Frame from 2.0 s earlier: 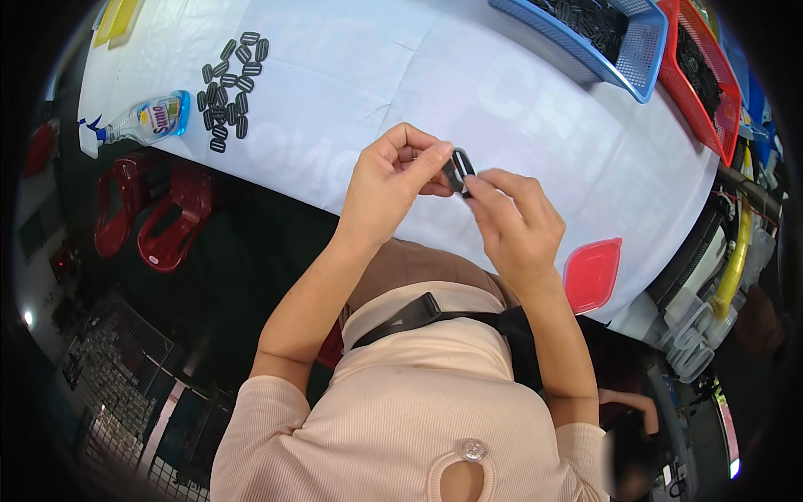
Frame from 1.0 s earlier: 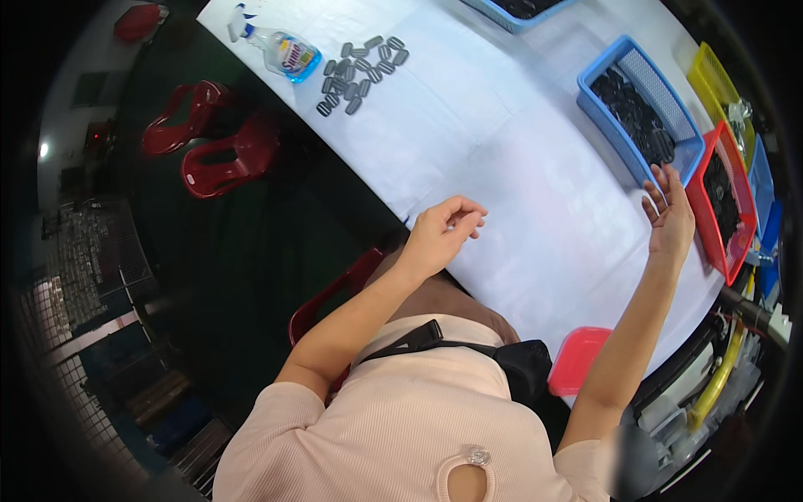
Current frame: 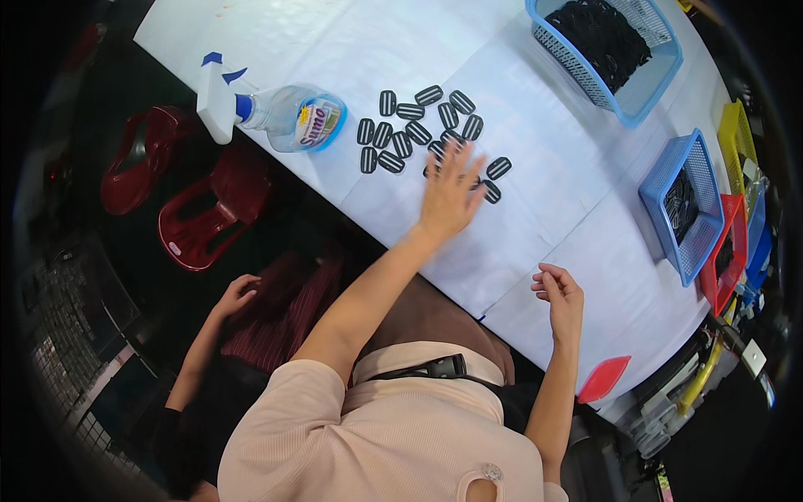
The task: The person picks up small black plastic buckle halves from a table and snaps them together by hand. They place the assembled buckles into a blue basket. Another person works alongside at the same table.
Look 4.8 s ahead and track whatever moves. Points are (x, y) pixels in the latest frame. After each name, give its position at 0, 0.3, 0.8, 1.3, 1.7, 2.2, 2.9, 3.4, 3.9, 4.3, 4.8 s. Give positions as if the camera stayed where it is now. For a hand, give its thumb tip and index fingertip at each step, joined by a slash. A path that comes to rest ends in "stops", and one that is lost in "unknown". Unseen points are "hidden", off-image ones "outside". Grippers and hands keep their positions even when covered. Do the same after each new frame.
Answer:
black plastic buckle: (491, 191) (496, 197) (496, 197) (541, 216) (537, 249) (561, 309) (604, 287) hidden hidden hidden hidden
pile of black buckles: (433, 141) (441, 147) (509, 190) (524, 213) stops
bunch of black buckles: hidden hidden hidden hidden hidden hidden hidden (544, 173) (542, 173) (522, 200) (522, 189)
bunch of black buckles: hidden hidden hidden hidden hidden hidden hidden (524, 153) (514, 166) (518, 183) (510, 180)
left hand: (480, 190)/(480, 157) (458, 127)/(454, 98) (505, 199)/(512, 177) (470, 228)/(480, 210) (502, 268)/(507, 251) (557, 298)/(563, 285) (558, 283)/(556, 286) (527, 157)/(518, 147) (523, 173)/(514, 162) (514, 191)/(512, 175) (511, 192)/(511, 177)

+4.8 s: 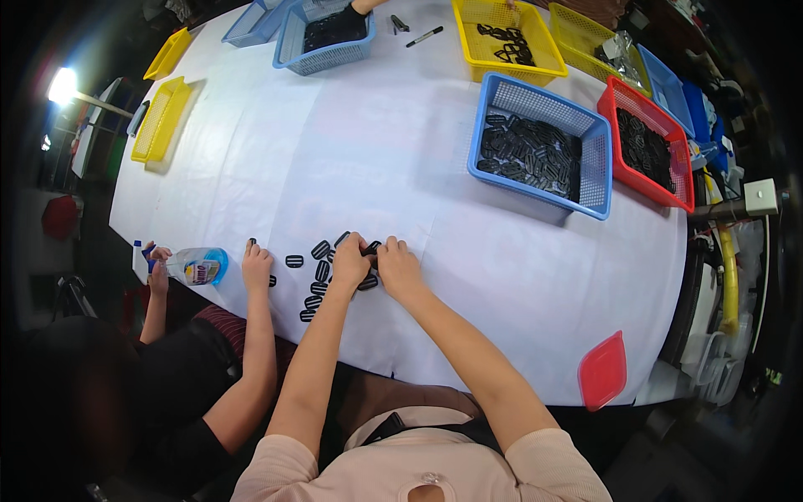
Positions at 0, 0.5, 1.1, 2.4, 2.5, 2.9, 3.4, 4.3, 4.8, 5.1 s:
pile of black buckles: (326, 276) (326, 276) (326, 276) (326, 276) (326, 276) (326, 276) (326, 276) (326, 276) (326, 276) (296, 309)
bunch of black buckles: (374, 251) (376, 255) (497, 193) hidden hidden hidden hidden hidden hidden hidden
bunch of black buckles: (364, 250) (368, 257) (464, 195) hidden hidden hidden hidden hidden hidden hidden
bunch of black buckles: hidden hidden hidden (338, 260) (346, 257) (365, 269) (400, 249) hidden hidden hidden
bunch of black buckles: hidden hidden hidden (316, 273) (323, 273) (326, 270) (401, 253) hidden hidden hidden
left hand: (371, 258)/(362, 247) (377, 264)/(374, 255) (479, 200)/(469, 201) (319, 276)/(313, 275) (326, 276)/(316, 272) (329, 276)/(320, 272) (396, 270)/(388, 251) (319, 302)/(313, 298) (319, 319)/(306, 307) (319, 325)/(308, 314)
right hand: (382, 267)/(383, 252) (382, 270)/(388, 257) (483, 197)/(496, 195) (343, 264)/(346, 249) (349, 267)/(353, 251) (365, 276)/(367, 260) (407, 219)/(394, 231) (376, 294)/(375, 280) (358, 295)/(350, 283) (346, 308)/(333, 293)

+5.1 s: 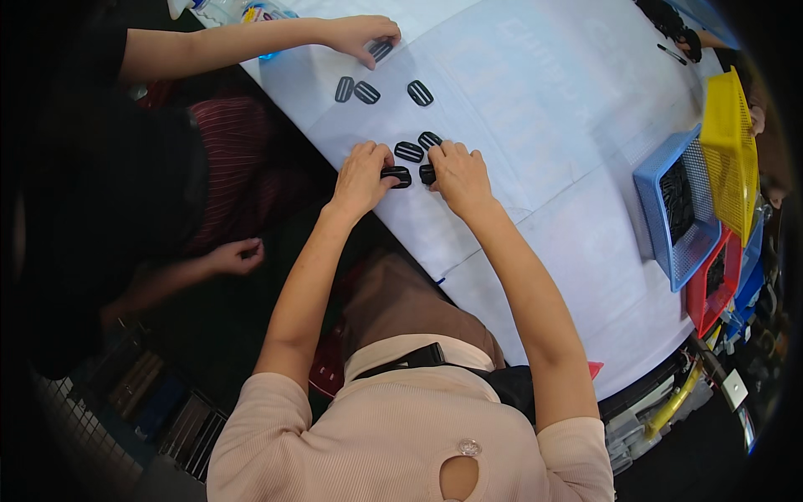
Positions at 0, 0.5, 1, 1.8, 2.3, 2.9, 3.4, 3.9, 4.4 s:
pile of black buckles: (413, 161) (413, 152) (522, 178) hidden hidden hidden hidden hidden hidden
black plastic buckle: (420, 93) (420, 93) (420, 93) (420, 93) (421, 94) (380, 89) (392, 98) (628, 130) hidden
left hand: (391, 181)/(388, 162) (401, 164)/(401, 143) (484, 182)/(491, 167) (398, 153)/(395, 134) (361, 106)/(348, 95) (361, 107)/(355, 93) (355, 94)/(350, 91) (386, 72)/(396, 58) (248, 75)/(228, 66)
right hand: (435, 181)/(435, 158) (427, 155)/(437, 135) (522, 161)/(506, 160) (662, 184)/(659, 176) (421, 107)/(433, 94) (392, 103)/(403, 86) (384, 97)/(393, 93) (638, 141)/(631, 126) (687, 215)/(672, 214)

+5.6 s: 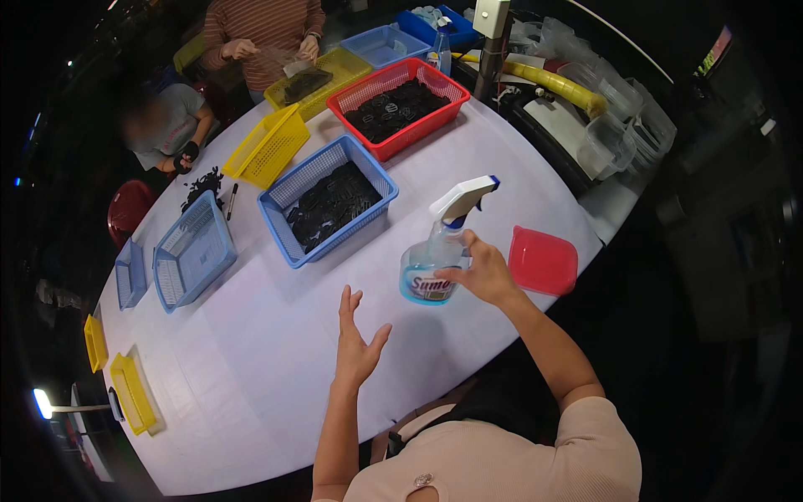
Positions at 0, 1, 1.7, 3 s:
spray bottle: (432, 266) (487, 115) (487, 115) hidden
clear plastic container: (602, 148) (608, 140) (508, 207) outside
red plastic lid: (542, 261) (542, 261) (542, 261) (313, 366)
left hand: (388, 329)/(346, 291) (412, 303)/(398, 282) (450, 262)/(425, 238) outside
right hand: (440, 275)/(454, 237) (582, 149)/(592, 129) (511, 290)/(501, 276) (317, 353)/(314, 349)

